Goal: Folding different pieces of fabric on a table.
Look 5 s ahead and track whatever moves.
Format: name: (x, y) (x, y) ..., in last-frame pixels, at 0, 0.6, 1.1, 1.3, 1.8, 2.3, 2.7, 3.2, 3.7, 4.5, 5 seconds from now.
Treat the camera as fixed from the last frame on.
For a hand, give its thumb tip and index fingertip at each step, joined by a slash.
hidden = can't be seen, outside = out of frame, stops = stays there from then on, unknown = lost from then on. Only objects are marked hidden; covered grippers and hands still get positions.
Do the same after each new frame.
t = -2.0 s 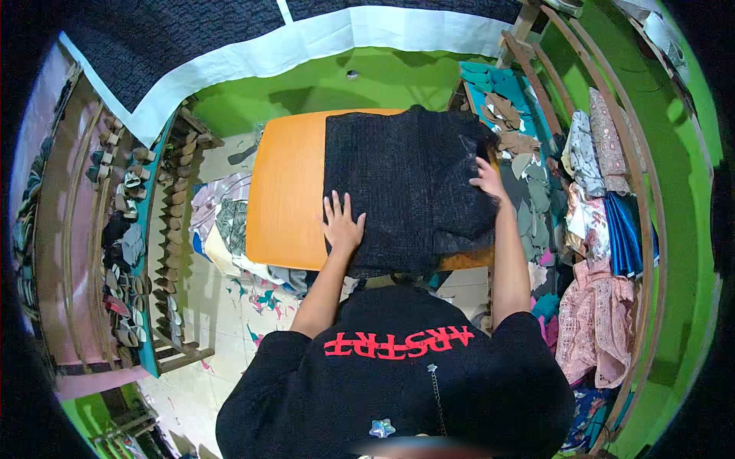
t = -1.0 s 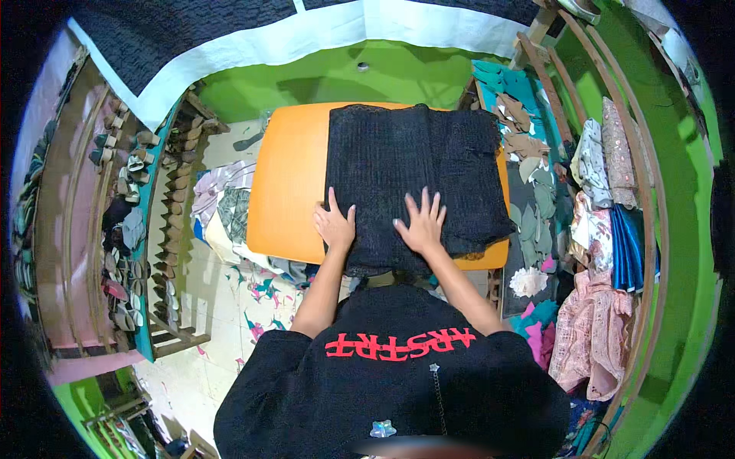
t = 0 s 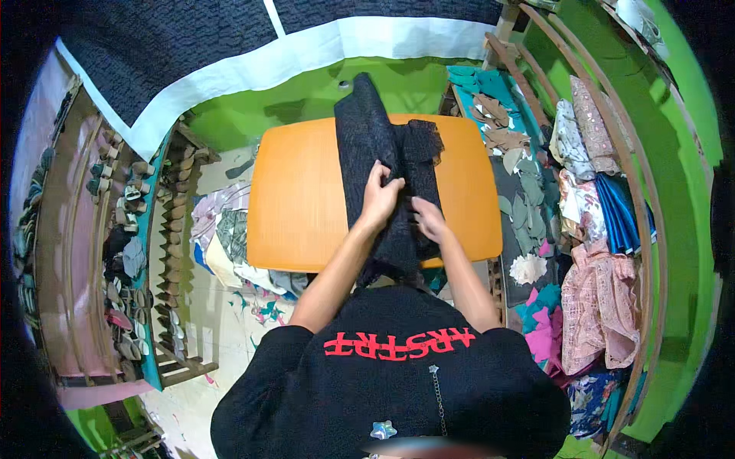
black lace fabric: (388, 178) (412, 191) (402, 192) (406, 193) (395, 173) (384, 157) (386, 203) (389, 188) (400, 205) (389, 189) (389, 210)
left hand: (400, 181)/(389, 180) (400, 211)/(393, 187) (388, 213)/(378, 193) (377, 195)/(358, 184) (373, 164)/(368, 158) (340, 143)/(346, 135) (346, 242)/(354, 218) (342, 223)/(343, 228) (352, 263)/(368, 231) (334, 186)/(352, 199) (352, 184)/(384, 200)
right hand: (415, 199)/(406, 198) (443, 205)/(455, 192) (439, 208)/(451, 191) (435, 192)/(451, 182) (425, 166)/(420, 169) (437, 128)/(427, 131) (434, 233)/(414, 216) (425, 233)/(425, 227) (433, 234)/(439, 227) (418, 195)/(436, 203) (430, 217)/(428, 209)

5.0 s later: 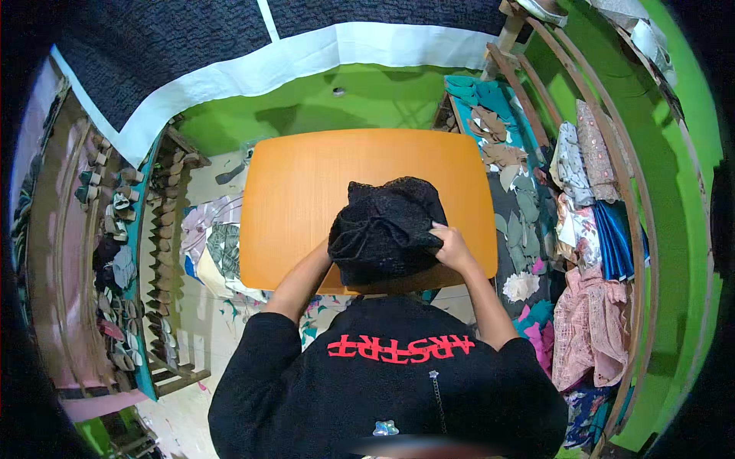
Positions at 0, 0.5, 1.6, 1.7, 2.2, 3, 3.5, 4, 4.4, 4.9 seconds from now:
black lace fabric: (387, 232) (393, 223) (398, 227) (397, 225) (399, 225) (406, 247) (508, 227) (560, 243) (562, 249) (513, 201)
left hand: (349, 202)/(381, 219) (341, 202)/(376, 215) (394, 237)/(387, 211) (381, 228)/(362, 203) (377, 234)/(363, 228) (369, 246)/(373, 229) (467, 223)/(463, 194) (510, 231)/(514, 188) (534, 205)/(533, 184) (472, 162)/(472, 160)
right hand: (429, 242)/(428, 234) (425, 216)/(429, 216) (407, 225)/(422, 200) (405, 224)/(420, 199) (432, 222)/(462, 207) (449, 264)/(441, 260) (536, 255)/(553, 234) (574, 287)/(591, 270) (582, 282)/(593, 276) (525, 265)/(551, 256)

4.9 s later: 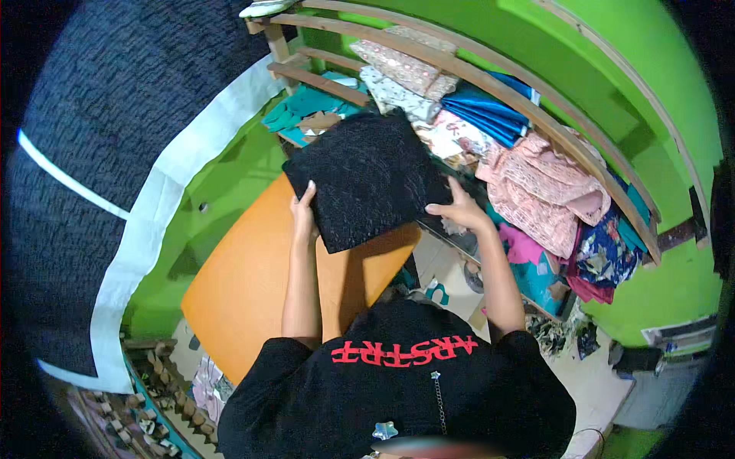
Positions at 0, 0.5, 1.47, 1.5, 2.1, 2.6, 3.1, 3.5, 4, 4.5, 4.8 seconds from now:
black lace fabric: (367, 179) (300, 126) (336, 58) (339, 59) (350, 62) (341, 64) stops
left hand: (312, 183)/(314, 178) (271, 158)/(271, 156) (320, 76)/(322, 77) (323, 77)/(324, 78) (341, 66)/(328, 91) (357, 96)/(357, 100) (319, 206)/(323, 207) (305, 288)/(309, 286) (340, 334)/(344, 333) (302, 397)/(306, 391) (262, 422)/(265, 416)
right hand: (429, 210)/(449, 178) (327, 164)/(349, 149) (350, 95)/(374, 88) (349, 99)/(374, 91) (353, 142)/(363, 131) (356, 159)/(362, 146) (345, 195)/(345, 184) (325, 273)/(320, 266) (362, 312)/(356, 308) (312, 360)/(307, 357) (270, 398)/(266, 395)

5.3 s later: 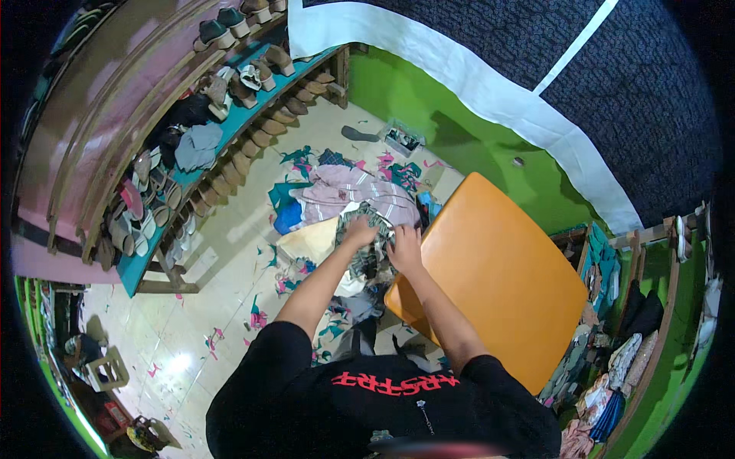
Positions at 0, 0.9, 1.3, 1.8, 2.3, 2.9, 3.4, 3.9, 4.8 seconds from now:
pink striped cloth with blue border: (358, 193) (394, 173) (430, 170) (410, 201) (475, 180) (516, 223) (452, 220) (449, 235) (505, 244)
green and cream leaf-print fabric: (364, 247) (354, 249) (354, 249) (345, 235) (353, 235) (352, 242) (358, 246) (343, 271) (362, 247)
left hand: (376, 231)/(367, 223) (368, 117)/(371, 110) (412, 147)/(407, 128) (362, 259)/(337, 244) (361, 251)/(329, 234) (392, 240)/(371, 209) (355, 243)/(327, 208) (326, 263)/(320, 254) (359, 223)/(360, 211)
right hand: (391, 244)/(394, 230) (398, 230)/(414, 214) (431, 209)/(423, 197) (456, 194)/(449, 190) (604, 155)/(607, 143) (649, 252)/(650, 233) (447, 219)/(467, 205) (408, 249)/(408, 245) (503, 284)/(503, 287)

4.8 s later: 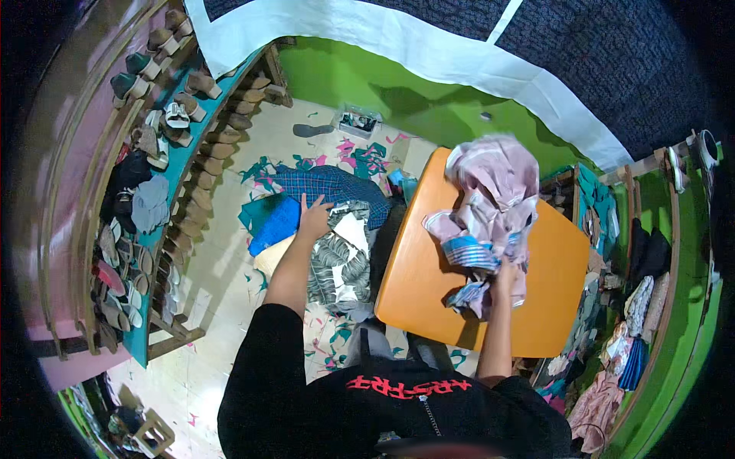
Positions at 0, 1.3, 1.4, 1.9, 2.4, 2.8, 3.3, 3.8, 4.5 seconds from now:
pink striped cloth with blue border: (491, 218) (485, 252) (485, 252) (492, 240) (488, 253) (520, 280) (531, 278) (595, 269) (571, 280)
green and cream leaf-print fabric: (341, 257) (301, 317) (304, 296) (304, 239) (304, 246) stops
left hand: (331, 232)/(329, 218) (267, 323)/(264, 306) (261, 295)/(258, 275) (339, 274)/(326, 260) (439, 263)/(425, 272) (417, 220)/(426, 230) (466, 271)/(461, 267) (518, 208)/(536, 210) (489, 220)/(504, 214)
right hand: (499, 259)/(499, 260) (330, 290)/(328, 268) (329, 266)/(326, 262) (469, 252)/(502, 236) (461, 310)/(465, 304) (537, 294)/(541, 287) (557, 299)/(566, 287) (601, 278)/(624, 273) (545, 315)/(543, 292)

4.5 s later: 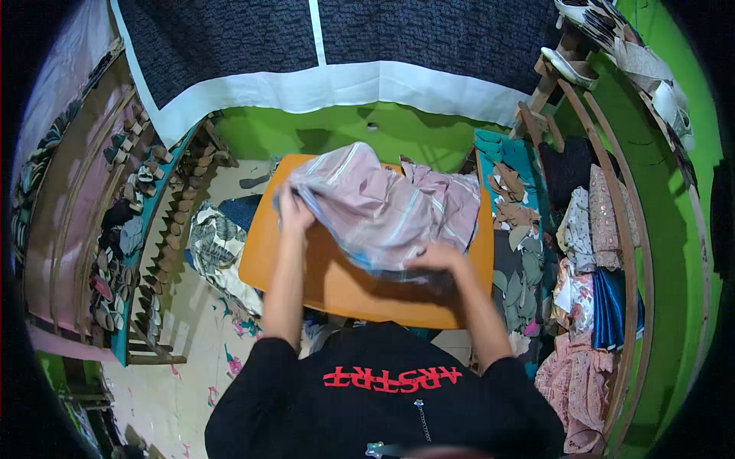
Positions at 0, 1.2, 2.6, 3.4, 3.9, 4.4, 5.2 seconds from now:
pink striped cloth with blue border: (385, 212) (325, 308) (292, 274) (260, 380) (231, 436) outside outside
left hand: (278, 185)/(294, 178) (267, 313)/(280, 310) (235, 304)/(248, 296) (220, 374)/(229, 367) (176, 445)/(179, 419) (194, 413)/(205, 405) (174, 400)/(187, 392)
right hand: (404, 270)/(413, 252) (332, 385)/(329, 372) (352, 293)/(358, 274) (363, 385)/(348, 374) (295, 390)/(292, 383) (368, 439)/(371, 438) (489, 430)/(480, 414)

